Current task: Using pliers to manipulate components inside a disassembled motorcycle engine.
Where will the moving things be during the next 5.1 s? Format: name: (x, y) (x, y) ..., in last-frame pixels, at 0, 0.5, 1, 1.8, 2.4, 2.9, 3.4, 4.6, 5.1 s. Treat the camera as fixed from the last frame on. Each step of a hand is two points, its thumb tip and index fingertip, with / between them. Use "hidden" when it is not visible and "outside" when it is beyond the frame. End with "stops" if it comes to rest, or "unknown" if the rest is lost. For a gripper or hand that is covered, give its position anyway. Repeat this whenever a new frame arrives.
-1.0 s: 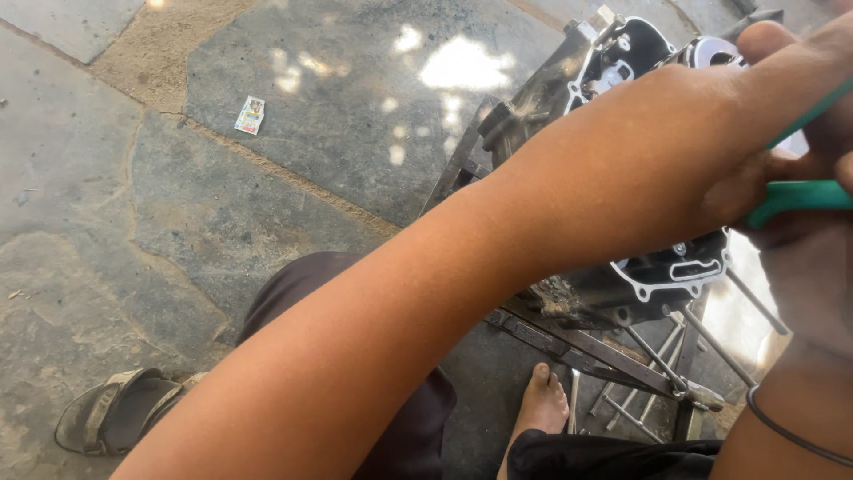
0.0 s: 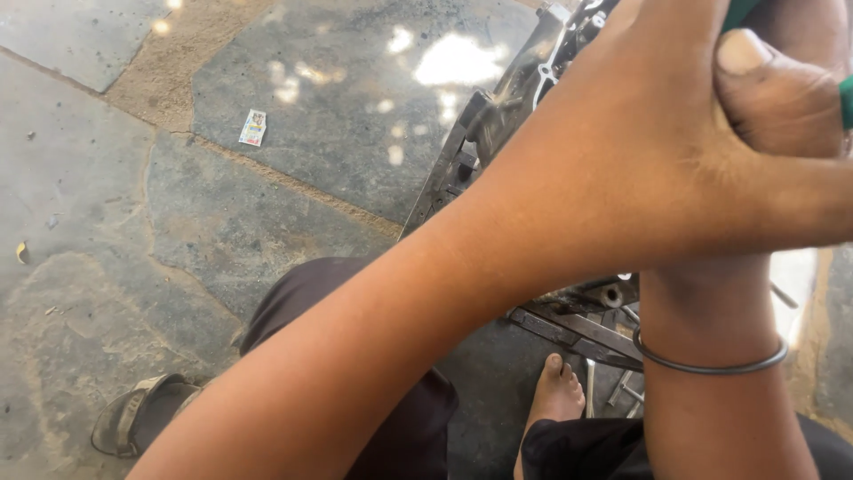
green-handled pliers: (793, 53) outside outside outside outside (818, 161) (810, 187) (797, 316) (784, 321)
left hand: (735, 120)/(723, 47) (804, 87)/(777, 17) outside (675, 181)/(646, 178) (669, 174)/(650, 194) (683, 211)/(664, 201) (676, 229)/(654, 219) (629, 184)/(634, 164) (607, 178)/(608, 163)
right hand: (691, 84)/(665, 53) (714, 103)/(714, 93) outside outside outside outside outside outside outside/(852, 308)

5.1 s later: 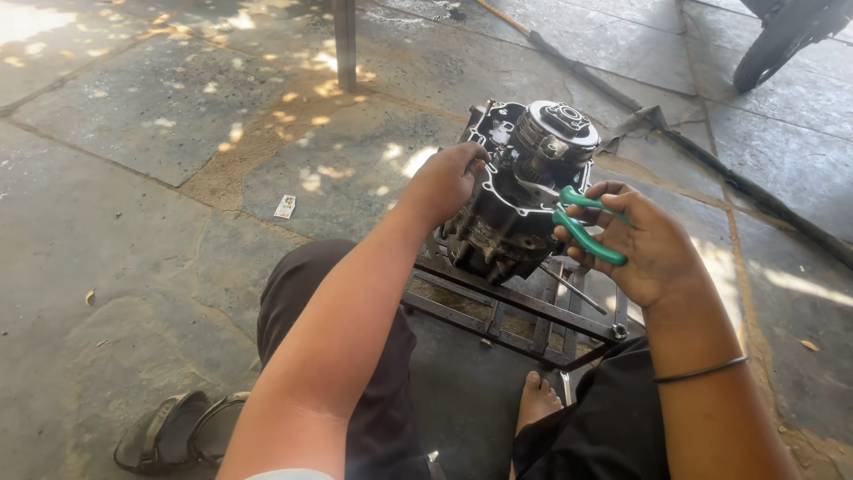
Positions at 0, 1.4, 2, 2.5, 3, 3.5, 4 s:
green-handled pliers: (569, 212) (546, 205) (519, 199) (574, 169) (563, 177) (567, 172) (580, 171)
left hand: (482, 164)/(484, 160) (486, 186)/(488, 183) (451, 191)/(449, 179) (484, 182)/(479, 170) (490, 184)/(492, 183) (494, 181)/(493, 185) (497, 188)/(490, 187)
right hand: (608, 199)/(594, 196) (568, 203)/(552, 195) (516, 232)/(505, 219) (569, 197)/(557, 184) (609, 176)/(591, 159) (608, 173)/(596, 159) (563, 219)/(581, 148)

